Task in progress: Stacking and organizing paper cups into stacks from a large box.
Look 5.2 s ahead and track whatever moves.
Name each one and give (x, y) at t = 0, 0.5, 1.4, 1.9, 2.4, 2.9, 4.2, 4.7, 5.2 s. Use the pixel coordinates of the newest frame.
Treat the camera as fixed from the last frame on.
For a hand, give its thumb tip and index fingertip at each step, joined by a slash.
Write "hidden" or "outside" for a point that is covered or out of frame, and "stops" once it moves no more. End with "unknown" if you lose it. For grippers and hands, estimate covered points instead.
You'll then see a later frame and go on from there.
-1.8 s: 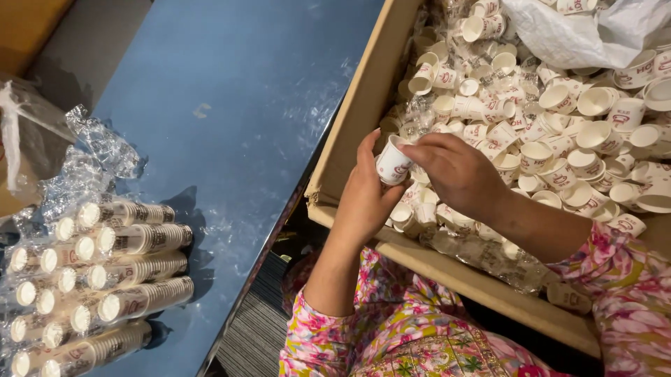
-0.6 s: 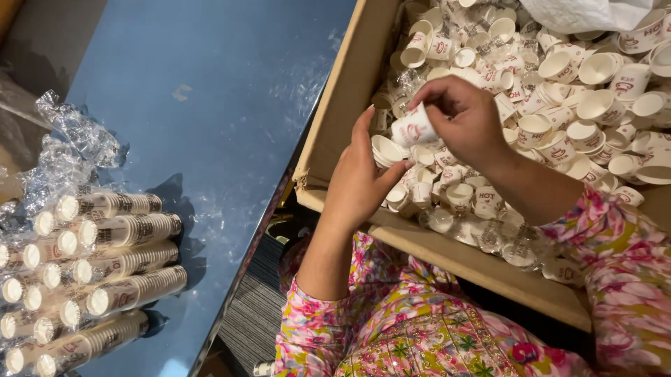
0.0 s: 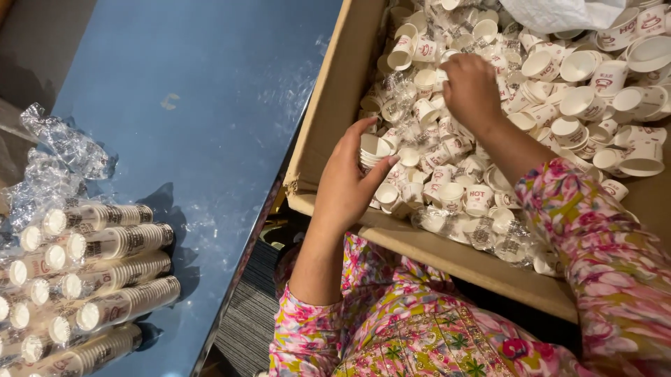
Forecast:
stack of nested white paper cups: (374, 152) (365, 149) (363, 151) (366, 152) (370, 166) (360, 154) (373, 151) stops
white paper cup with red print: hidden hidden hidden hidden hidden hidden hidden (411, 133) (386, 134)
left hand: (394, 159)/(372, 116) (392, 157)/(357, 115) (387, 157)/(354, 116) (389, 162)/(352, 120) (392, 173)/(355, 122) (387, 169)/(357, 115) (391, 168)/(370, 118) (386, 172)/(365, 121) (395, 175)/(360, 105)
right hand: (446, 85)/(444, 74) (408, 164)/(413, 144) (403, 138)/(397, 129) (397, 175)/(394, 151) (402, 153)/(381, 133) (402, 139)/(386, 124) (395, 123)/(398, 113) (414, 127)/(413, 119) (398, 122)/(395, 112)

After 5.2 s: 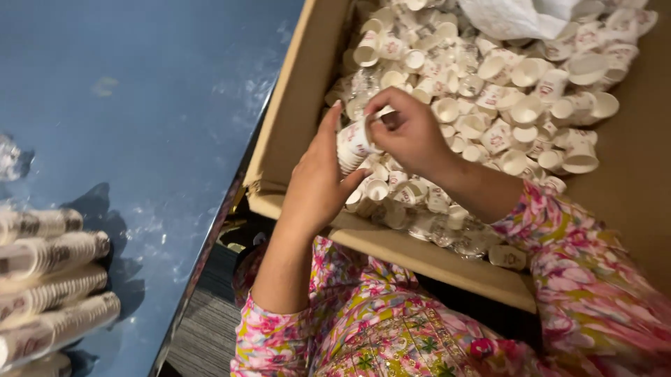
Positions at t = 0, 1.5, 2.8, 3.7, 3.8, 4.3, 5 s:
stack of nested white paper cups: (349, 155) (471, 136) (446, 125) (446, 132) (446, 133) (441, 130) (429, 118)
left hand: (368, 176)/(337, 106) (471, 164)/(477, 109) (457, 152)/(445, 88) (447, 158)/(454, 109) (446, 159)/(454, 111) (443, 157)/(450, 106) (433, 141)/(434, 96)
right hand: (371, 125)/(369, 116) (482, 118)/(477, 91) (540, 115)/(550, 68) (544, 170)/(541, 167) (542, 170)/(541, 169) (460, 161)/(442, 153) (467, 125)/(465, 109)

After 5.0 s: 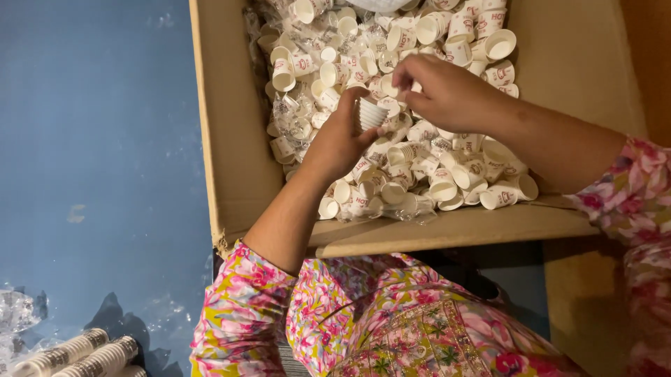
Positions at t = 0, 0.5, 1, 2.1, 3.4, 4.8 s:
white paper cup with red print: hidden (398, 73) (379, 91) hidden hidden hidden
left hand: (383, 133)/(364, 93) (383, 135)/(368, 87) (387, 130)/(371, 73) (381, 135)/(364, 74) (375, 135)/(367, 78) (381, 147)/(366, 101)
right hand: (406, 104)/(398, 91) (414, 81)/(407, 72) (397, 105)/(382, 90) (416, 56)/(415, 48) (420, 109)/(423, 106) (415, 119)/(413, 111)

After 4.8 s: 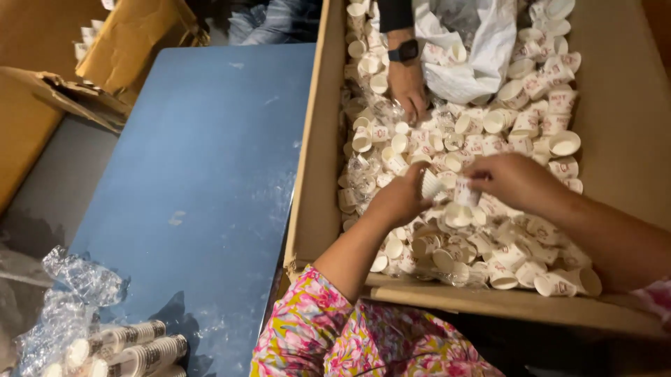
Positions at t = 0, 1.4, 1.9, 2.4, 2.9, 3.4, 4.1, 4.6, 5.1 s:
stack of nested white paper cups: (432, 185) (483, 142) (446, 178) (443, 157) (423, 142) (434, 162) (434, 160) (430, 162) (419, 190)
left hand: (434, 207)/(427, 165) (389, 206)/(391, 205) (388, 140)/(389, 145) (448, 179)/(424, 132) (430, 180)/(420, 129) (423, 192)/(428, 151) (421, 193)/(422, 148) (423, 195)/(416, 157) (403, 216)/(413, 178)
right hand: (470, 189)/(469, 181) (478, 135)/(484, 110) (444, 197)/(431, 130) (444, 160)/(452, 114) (468, 224)/(446, 209) (463, 167)/(456, 162) (470, 183)/(453, 171) (473, 137)/(464, 121) (438, 181)/(427, 162)

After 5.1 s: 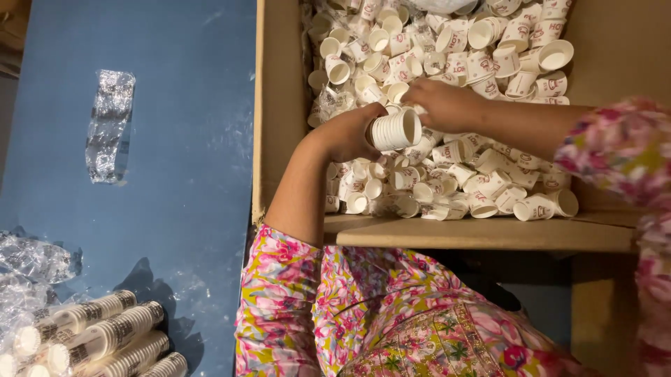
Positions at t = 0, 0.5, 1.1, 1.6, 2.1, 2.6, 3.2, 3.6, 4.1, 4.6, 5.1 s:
stack of nested white paper cups: (395, 130) (396, 124) (409, 121) (410, 94) (446, 62) (454, 58) (456, 68) (464, 67) (465, 68) (461, 71) (458, 75)
left hand: (379, 160)/(388, 116) (380, 157)/(386, 113) (411, 157)/(410, 110) (418, 136)/(405, 83) (425, 122)/(413, 62) (417, 117)/(404, 61) (434, 117)/(415, 61) (428, 122)/(416, 60) (430, 125)/(412, 65) stops
right hand: (416, 117)/(402, 95) (434, 140)/(426, 121) (448, 101)/(447, 76) (422, 129)/(420, 50) (461, 86)/outside (467, 84)/outside (458, 109)/outside (458, 114)/(516, 7) (457, 113)/(507, 4) (454, 116)/(500, 9) (455, 120)/(496, 22)

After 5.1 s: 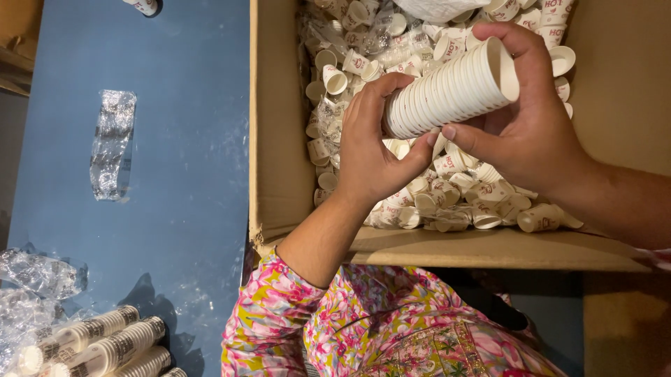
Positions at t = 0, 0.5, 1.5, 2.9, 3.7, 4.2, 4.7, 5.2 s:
stack of nested white paper cups: (449, 91) (451, 90) (401, 95) (356, 87) (394, 114) (381, 98) (425, 108) (437, 80)
left hand: (428, 137)/(404, 82) (431, 136)/(406, 79) (404, 131)/(387, 82) (366, 115)/(334, 87) (392, 152)/(376, 109) (391, 140)/(374, 96) (416, 162)/(408, 114) (344, 139)/(335, 131)
right hand: (447, 134)/(482, 42) (448, 133)/(488, 35) (439, 106)/(442, 35) (410, 51)/(399, 34) (398, 79)/(400, 71) (422, 81)/(411, 78) (424, 129)/(441, 51) (449, 84)/(474, 4)

